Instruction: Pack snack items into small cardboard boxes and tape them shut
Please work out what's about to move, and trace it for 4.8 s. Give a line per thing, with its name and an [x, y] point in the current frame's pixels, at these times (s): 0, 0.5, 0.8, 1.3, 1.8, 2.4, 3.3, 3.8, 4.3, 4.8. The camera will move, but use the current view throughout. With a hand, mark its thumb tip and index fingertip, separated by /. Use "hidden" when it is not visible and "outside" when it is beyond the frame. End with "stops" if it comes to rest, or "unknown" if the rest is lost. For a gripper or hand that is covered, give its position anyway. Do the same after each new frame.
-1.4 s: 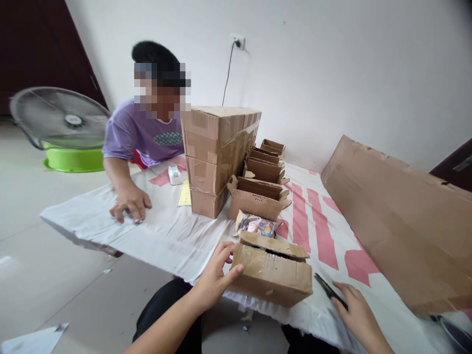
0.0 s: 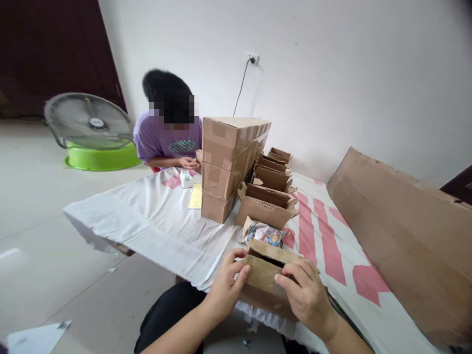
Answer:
small taped cardboard box: [270, 278] [282, 279] [285, 285] [283, 288] [278, 287] [274, 289] [277, 287] [272, 279] [279, 285] [288, 285]
left hand: [250, 264]/[253, 277] [244, 280]/[252, 278] [253, 282]/[251, 284] [251, 303]/[263, 279] [248, 302]/[259, 286] [241, 278]/[242, 250] [253, 320]/[257, 283] [244, 250]/[244, 245] [227, 265]/[245, 276] [267, 277]/[272, 279]

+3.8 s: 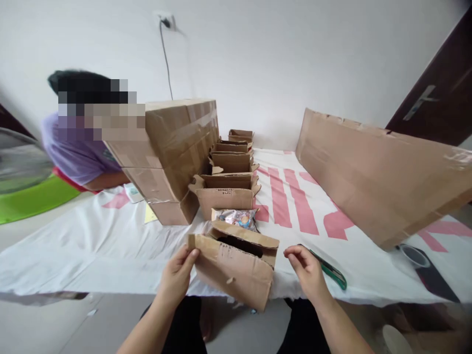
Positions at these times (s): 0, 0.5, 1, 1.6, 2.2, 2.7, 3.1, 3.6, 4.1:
small taped cardboard box: [236, 262] [240, 265] [248, 263] [246, 260] [250, 258] [249, 253] [235, 240] stops
green and white drink carton: [237, 258] [237, 258] [237, 258] [237, 258] [237, 258] [228, 264] [242, 230] [250, 181] [259, 186]
left hand: [200, 247]/[205, 240] [174, 271]/[206, 271] [218, 265]/[227, 264] [208, 257]/[209, 242] [206, 296]/[214, 256] [218, 296]/[213, 265] [202, 272]/[202, 243] [242, 187]/[239, 172] [249, 192]/[244, 174]
right hand: [290, 253]/[286, 253] [249, 271]/[245, 264] [282, 261]/[271, 259] [274, 257]/[273, 229] [248, 271]/[248, 257] [248, 258]/[241, 257] [261, 230]/[254, 212] [258, 186]/[261, 174] [267, 191]/[270, 179]

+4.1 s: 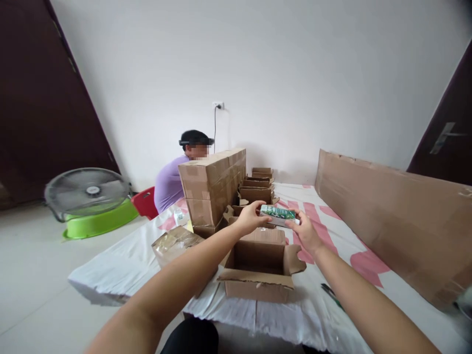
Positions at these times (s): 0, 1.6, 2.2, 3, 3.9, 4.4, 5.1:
small taped cardboard box: [258, 269] [258, 269] [255, 242] [252, 227] [251, 219] stops
green and white drink carton: [279, 214] [258, 291] [256, 275] [254, 252] [250, 242] stops
left hand: [271, 220]/[267, 205] [244, 299]/[248, 278] [244, 280]/[246, 263] [244, 255]/[245, 244] [266, 276]/[264, 269] [258, 317]/[259, 315] [235, 337]/[243, 321]

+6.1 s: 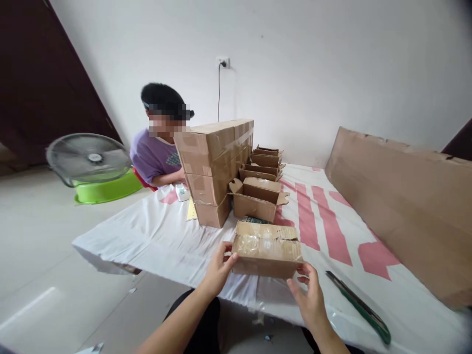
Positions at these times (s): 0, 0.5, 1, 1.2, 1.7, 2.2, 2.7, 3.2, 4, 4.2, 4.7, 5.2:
green and black utility knife: [360, 306] [346, 291] [317, 247] [272, 245] [295, 250] [347, 265] [349, 284] [342, 300] stops
small cardboard box with shiny tape: [267, 250] [284, 264] [285, 265] [282, 269] [284, 267] [284, 265] [286, 264] [285, 267] [279, 265] stops
left hand: [238, 251]/[237, 250] [252, 253]/[256, 238] [251, 255]/[257, 237] [251, 255]/[257, 237] [251, 255]/[257, 238] [251, 254]/[256, 239] [254, 261]/[253, 244] [253, 263]/[253, 249] [256, 257]/[253, 241] stops
right hand: [292, 279]/[301, 262] [349, 294]/[346, 285] [325, 252]/[318, 239] [289, 245]/[275, 239] [307, 253]/[287, 250] [360, 271]/[332, 264] [359, 292]/[345, 276] [335, 274]/[330, 262] [297, 270]/[290, 261] [291, 263]/[285, 252] [291, 260]/[286, 263] [290, 257]/[285, 258]

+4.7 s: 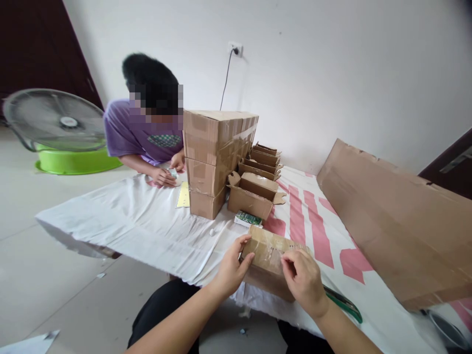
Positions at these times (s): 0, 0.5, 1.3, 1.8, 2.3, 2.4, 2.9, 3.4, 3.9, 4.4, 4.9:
small cardboard box with shiny tape: [271, 262] [272, 261] [272, 262] [276, 274] [279, 273] [279, 273] [279, 275] [280, 274] [278, 277] stops
left hand: [252, 253]/[251, 237] [251, 254]/[252, 238] [251, 254]/[251, 238] [243, 263]/[252, 279] [251, 267]/[266, 251] [251, 267]/[265, 251] [251, 269]/[265, 253] [251, 268]/[266, 251] [248, 272]/[267, 255] stops
right hand: [288, 258]/[283, 260] [287, 255]/[282, 256] [293, 259]/[288, 258] [281, 328]/[271, 316] [326, 264]/[321, 259] [309, 253]/[301, 247] [286, 250]/[281, 256] [320, 307]/[322, 313] [321, 299]/[321, 298] [302, 264]/[299, 246] [303, 255]/[291, 246]

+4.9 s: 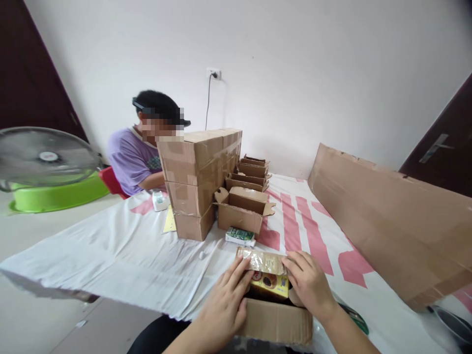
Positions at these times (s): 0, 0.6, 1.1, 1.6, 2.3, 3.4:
small cardboard box with shiny tape: [271, 297] [272, 294] [273, 274] [268, 278] [262, 276] [258, 273]
yellow snack box: [269, 283] [269, 283] [269, 283] [266, 272] [298, 254] [276, 204]
left hand: [238, 297]/[256, 273] [238, 297]/[251, 284] [256, 285]/[262, 276] [252, 280]/[257, 252] [225, 249]/[229, 243] [266, 206]/[262, 195]
right hand: [294, 267]/[281, 260] [294, 254]/[289, 245] [280, 260]/[277, 255] [275, 290]/[276, 265] [315, 262]/[317, 248] [285, 205]/[288, 196]

